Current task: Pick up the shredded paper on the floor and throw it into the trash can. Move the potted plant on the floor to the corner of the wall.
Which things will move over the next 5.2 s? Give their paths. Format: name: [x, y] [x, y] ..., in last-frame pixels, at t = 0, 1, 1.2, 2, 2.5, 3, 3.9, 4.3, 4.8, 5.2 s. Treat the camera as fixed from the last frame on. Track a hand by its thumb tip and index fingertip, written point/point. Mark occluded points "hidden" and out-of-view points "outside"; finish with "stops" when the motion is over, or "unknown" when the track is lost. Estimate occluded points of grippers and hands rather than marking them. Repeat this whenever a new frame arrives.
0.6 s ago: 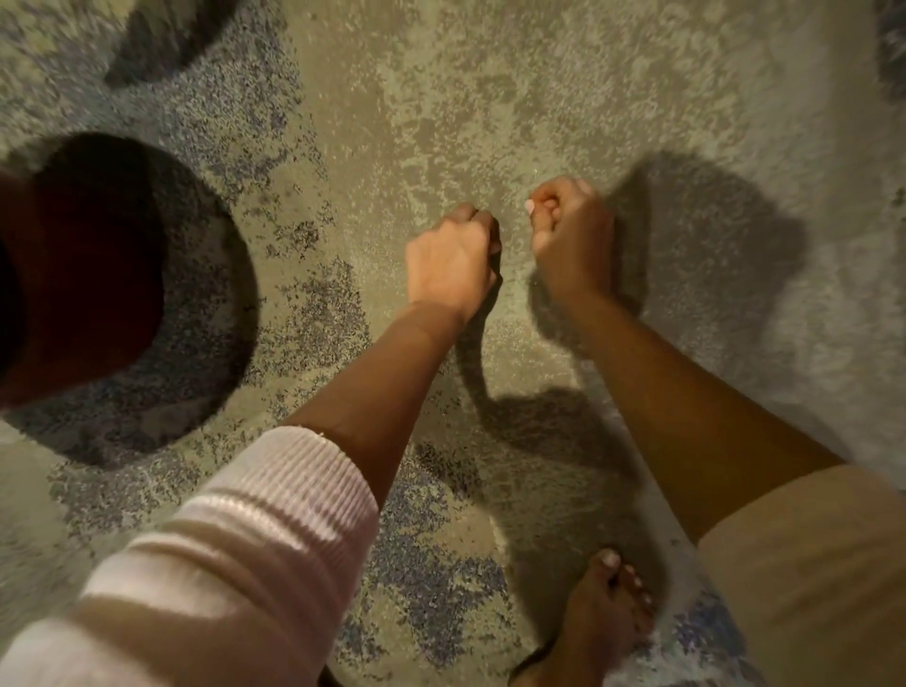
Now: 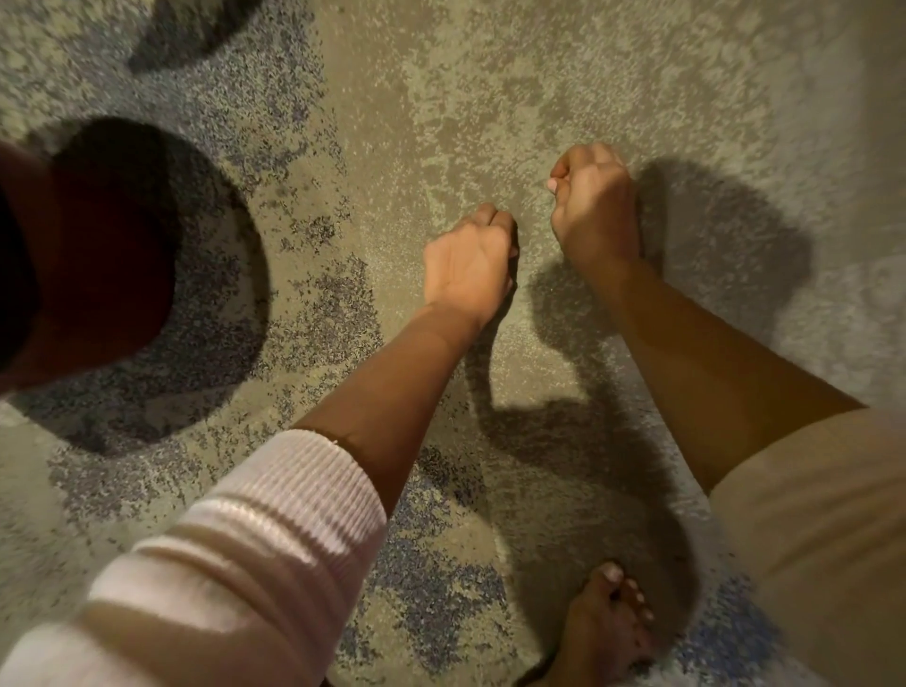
left hand: [505, 245]/[500, 230] [380, 375]/[388, 357] [387, 420]/[399, 405] [405, 440]/[414, 432] [298, 453]/[305, 449] unknown
right hand: [575, 177]/[565, 173] [497, 394]/[489, 395] [473, 431]/[462, 426] [453, 432]/[453, 423] [397, 459]/[390, 446] unknown

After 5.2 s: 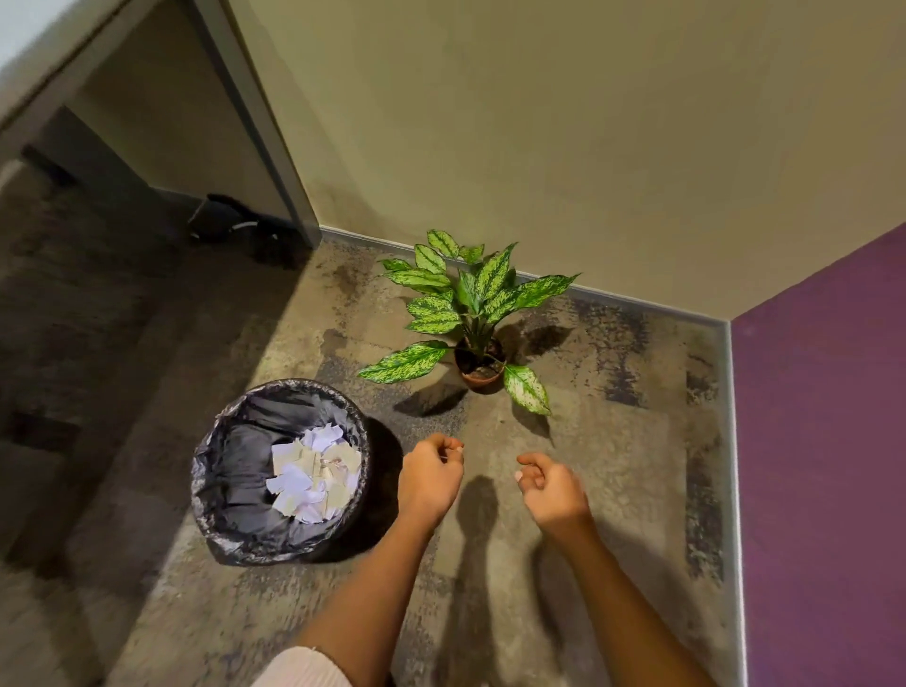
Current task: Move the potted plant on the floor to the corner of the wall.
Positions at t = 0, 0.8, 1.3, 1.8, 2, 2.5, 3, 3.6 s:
potted plant with variegated green leaves: [478, 337] [478, 337] [478, 337] [478, 337] [469, 342] [474, 349] [512, 351] [619, 359]
left hand: [457, 449]/[462, 455] [472, 364]/[488, 366] [455, 380]/[471, 376] [430, 364]/[457, 368] [435, 363]/[456, 367] [435, 362]/[468, 371] [464, 354]/[502, 370] [603, 376]/[609, 370]
right hand: [522, 478]/[517, 467] [577, 328]/[551, 344] [553, 324]/[521, 344] [522, 318]/[502, 333] [523, 315]/[502, 332] [535, 322]/[515, 343] [588, 331]/[556, 361] [665, 389]/[659, 384]

